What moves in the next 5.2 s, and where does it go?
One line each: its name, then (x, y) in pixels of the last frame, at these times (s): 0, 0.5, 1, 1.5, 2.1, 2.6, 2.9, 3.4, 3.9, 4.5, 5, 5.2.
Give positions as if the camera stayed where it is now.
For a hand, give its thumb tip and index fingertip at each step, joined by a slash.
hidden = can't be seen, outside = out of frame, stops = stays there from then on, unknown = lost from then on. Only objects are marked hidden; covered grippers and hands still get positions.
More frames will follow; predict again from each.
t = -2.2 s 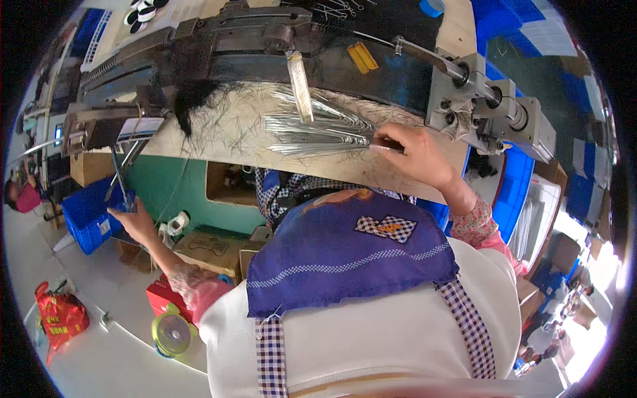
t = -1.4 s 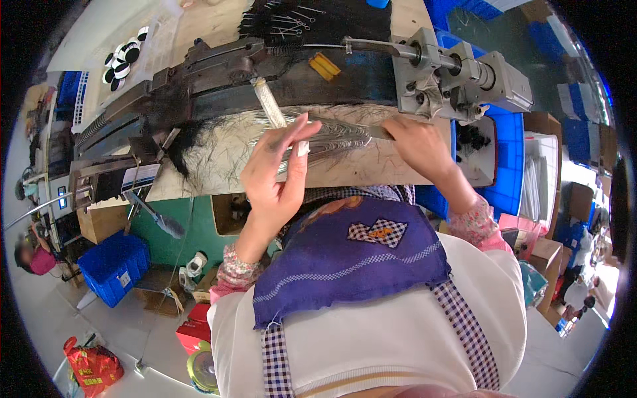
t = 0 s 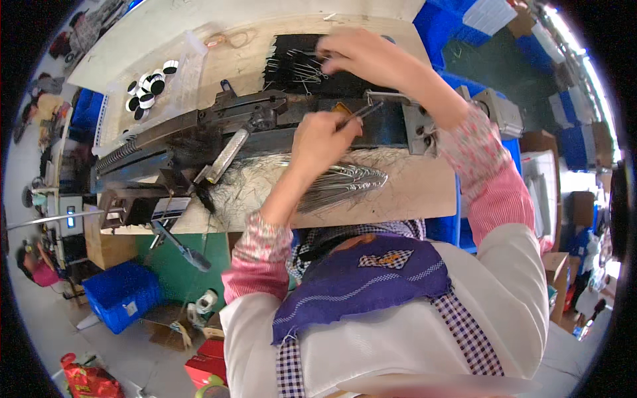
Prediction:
yellow bristle holder: (342, 109) (342, 109) (346, 112) (348, 114) (400, 170) (313, 103) (331, 100) (326, 103) (315, 111) (313, 101) stops
flat grey metal plate: (324, 55) (309, 93) (295, 98) (340, 111) (330, 101) (319, 91) (328, 83) (323, 76) (308, 97) (316, 89) (311, 91) (309, 92)
silver clamp lever: (227, 156) (227, 156) (260, 150) (292, 153) stops
U-shaped brush wire: (364, 110) (295, 100) (309, 100) (322, 100) (322, 100) (322, 100) (322, 100) (322, 100) hidden hidden hidden hidden
left hand: (358, 123)/(353, 131) (285, 114)/(281, 104) (242, 130)/(281, 126) (187, 187)/(210, 184) (369, 109)/(374, 127) (318, 104)/(331, 112) (315, 102)/(327, 111) (310, 97)/(344, 97) (270, 112)/(319, 97) (266, 104)/(315, 92) (262, 106)/(309, 91) (263, 107)/(309, 92)
right hand: (329, 67)/(327, 54) (311, 100)/(304, 89) (298, 105)/(299, 95) (363, 115)/(354, 96) (403, 161)/(410, 153) (327, 96)/(316, 92) (333, 91)/(325, 92) (329, 93)/(325, 96) (338, 98)/(319, 85) (335, 86)/(328, 81) (329, 89)/(322, 85) (329, 90)/(321, 87)

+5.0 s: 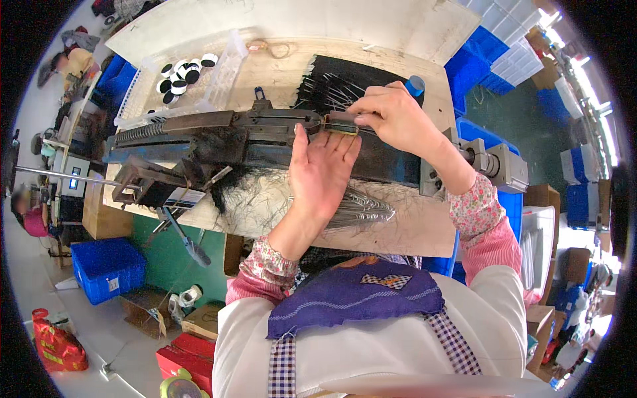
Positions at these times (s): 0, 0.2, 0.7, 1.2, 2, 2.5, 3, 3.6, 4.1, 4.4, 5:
yellow bristle holder: (341, 128) (343, 130) (344, 125) (341, 128) (333, 119) (349, 135) (364, 150) stops
flat grey metal plate: (343, 118) (342, 119) (343, 112) (340, 116) (369, 187) (383, 226) (409, 189) (449, 120) (392, 111) (361, 136) (345, 137)
silver clamp lever: (318, 173) (318, 173) (318, 173) (318, 173) (318, 173) (318, 173) (318, 173) (318, 173) (332, 149) (323, 152) (286, 165)
blue-handled lever: (196, 252) (196, 252) (196, 252) (196, 252) (196, 252) (196, 252) (173, 252) (197, 254) stops
U-shaped brush wire: hidden hidden hidden hidden hidden hidden hidden hidden (349, 121) (362, 133) (385, 155)
left hand: (297, 123)/(342, 118) (298, 124)/(341, 119) (300, 124)/(341, 118) (297, 130)/(340, 123) (297, 127)/(334, 131) (371, 167)/(368, 152) (182, 259)/(155, 251) (373, 217)/(342, 181) (349, 156)/(357, 160) (334, 155)/(339, 166) (375, 169)/(369, 173)
right hand: (361, 120)/(354, 114) (360, 121)/(353, 117) (360, 118)/(354, 110) (356, 118)/(349, 111) (358, 141)/(359, 130) (393, 219)/(382, 208) (392, 195)/(390, 186) (431, 129)/(428, 128) (399, 115)/(389, 106) (387, 133)/(371, 122) (390, 110)/(390, 94)

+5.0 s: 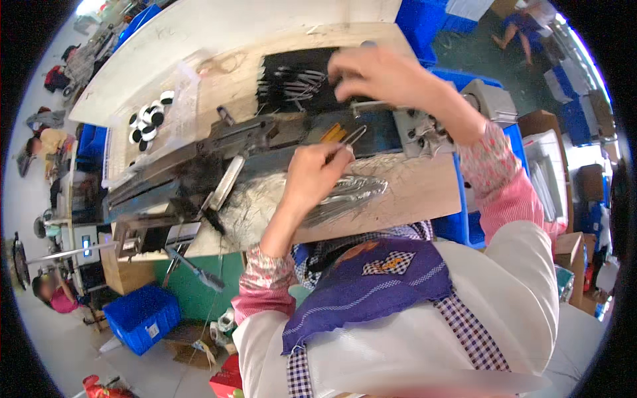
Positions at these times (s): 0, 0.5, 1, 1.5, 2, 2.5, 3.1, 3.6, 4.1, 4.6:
yellow bristle holder: (333, 134) (333, 134) (333, 134) (323, 150) (364, 167) (402, 171) (310, 116) (294, 123) (303, 130) (300, 125)
flat grey metal plate: (304, 134) (288, 141) (289, 119) (331, 174) hidden hidden (307, 91) (300, 106) (292, 123) (296, 116)
silver clamp lever: (226, 183) (226, 183) (225, 181) (286, 177) stops
U-shaped brush wire: (353, 136) (318, 128) (282, 122) (321, 118) (321, 118) (321, 118) hidden hidden hidden hidden
left hand: (344, 155)/(341, 160) (273, 146)/(272, 134) (224, 159)/(252, 160) (230, 214)/(246, 214) (217, 208)/(229, 205) (304, 123)/(317, 130) (303, 127)/(321, 133) (261, 137)/(312, 114) (258, 144)/(303, 120) (258, 134)/(305, 118)
right hand: (338, 92)/(334, 76) (305, 136)/(300, 129) (288, 128)/(286, 123) (328, 157)/(311, 151) (366, 160)/(367, 152) (403, 157)/(399, 149) (314, 111)/(309, 112) (319, 117)/(300, 99) (313, 116)/(308, 113) (317, 112)/(311, 108)

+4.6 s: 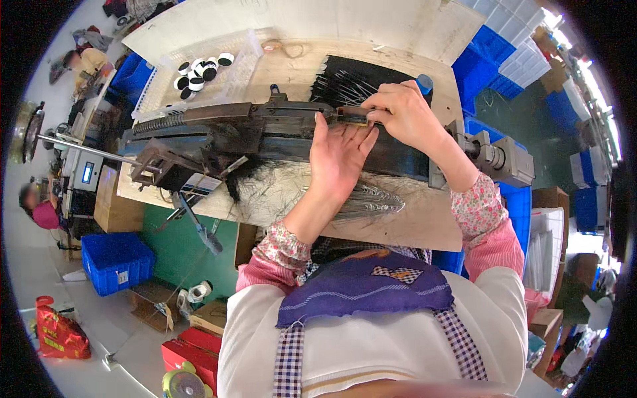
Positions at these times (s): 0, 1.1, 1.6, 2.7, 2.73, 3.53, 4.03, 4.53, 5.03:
yellow bristle holder: (353, 120) (348, 121) (384, 138) (384, 138) (384, 138) (384, 138) hidden hidden hidden
flat grey metal plate: (354, 111) hidden hidden (378, 112) (372, 112) (376, 158) (390, 123) (340, 111) (339, 117)
silver clamp lever: (325, 162) (325, 162) (325, 162) (325, 162) (325, 162) (325, 162) (325, 162) (325, 162) (272, 144)
U-shaped brush wire: hidden hidden hidden hidden hidden (223, 175) (384, 135) (333, 112) hidden
left hand: (316, 114)/(361, 116) (322, 119)/(349, 119) (353, 174)/(365, 159) (332, 164)/(330, 159) (331, 166)/(330, 161) (234, 195)/(241, 174) (384, 142)/(375, 146) (313, 159)/(338, 171) (259, 122)/(291, 119)
right hand: (374, 115)/(369, 110) (370, 133)/(372, 124) (379, 216)/(372, 209) (378, 137)/(383, 124) (383, 132)/(389, 121) (396, 166)/(395, 156) (395, 134)/(396, 122) (339, 118)/(337, 108) (340, 123)/(340, 115)

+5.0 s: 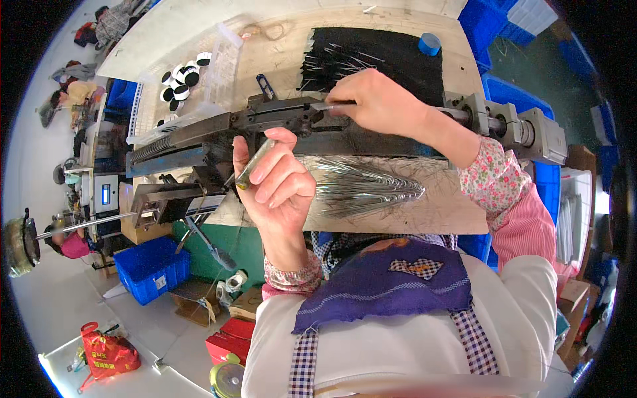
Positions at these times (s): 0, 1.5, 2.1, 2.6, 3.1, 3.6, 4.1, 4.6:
yellow bristle holder: hidden (460, 172) (354, 101) (352, 108) (347, 112) (342, 112) (336, 111) (378, 138)
flat grey metal plate: (332, 104) (472, 154) (361, 86) (357, 93) (353, 102) (340, 106) hidden hidden
silver clamp lever: (256, 163) (320, 157) stops
left hand: (237, 139)/(268, 134) (393, 115)/(399, 131) (353, 110)/(367, 121) (315, 107)/(370, 93) (300, 122)/(355, 103) (302, 113)/(352, 107) (302, 111)/(346, 105) (376, 153)/(381, 138)
right hand: (335, 113)/(334, 102) (459, 156)/(461, 149) (369, 104)/(359, 98) (368, 76)/(354, 57) (376, 99)/(365, 94) (363, 108)/(356, 100) (374, 121)/(357, 95) (400, 205)/(389, 197)

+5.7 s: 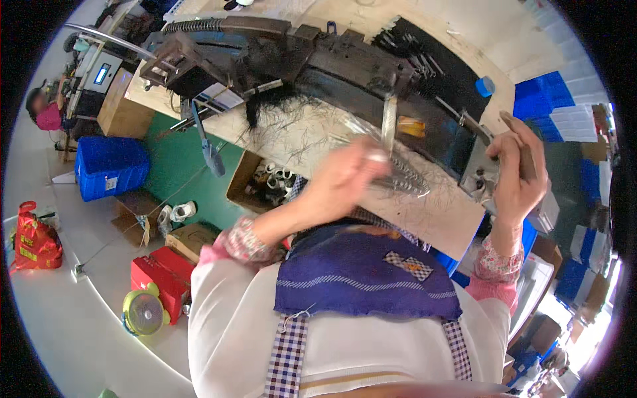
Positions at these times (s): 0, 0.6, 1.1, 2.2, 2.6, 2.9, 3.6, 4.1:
yellow bristle holder: (411, 127) (411, 127) (411, 127) (411, 127) (411, 118) (451, 169) (443, 71) (410, 84)
flat grey metal plate: (511, 123) (429, 119) (464, 110) (392, 110) (439, 147) (465, 172) (430, 59) hidden
silver clamp lever: (389, 121) (315, 72) (373, 112) stops
U-shaped brush wire: hidden hidden (435, 116) (425, 98) (421, 92) (421, 92) (421, 92) hidden
left hand: (380, 160)/(381, 159) (272, 65)/(277, 71) (436, 118)/(424, 122) (338, 122)/(338, 131) (250, 90)/(267, 94) (281, 88)/(294, 97) (419, 87)/(423, 103) (419, 87)/(426, 102)
right hand: (502, 137)/(501, 123) (444, 122)/(439, 110) (453, 114)/(458, 100) (409, 108)/(405, 92) (421, 117)/(424, 111) (459, 177)/(466, 164) (456, 74)/(450, 59) (424, 88)/(416, 78)

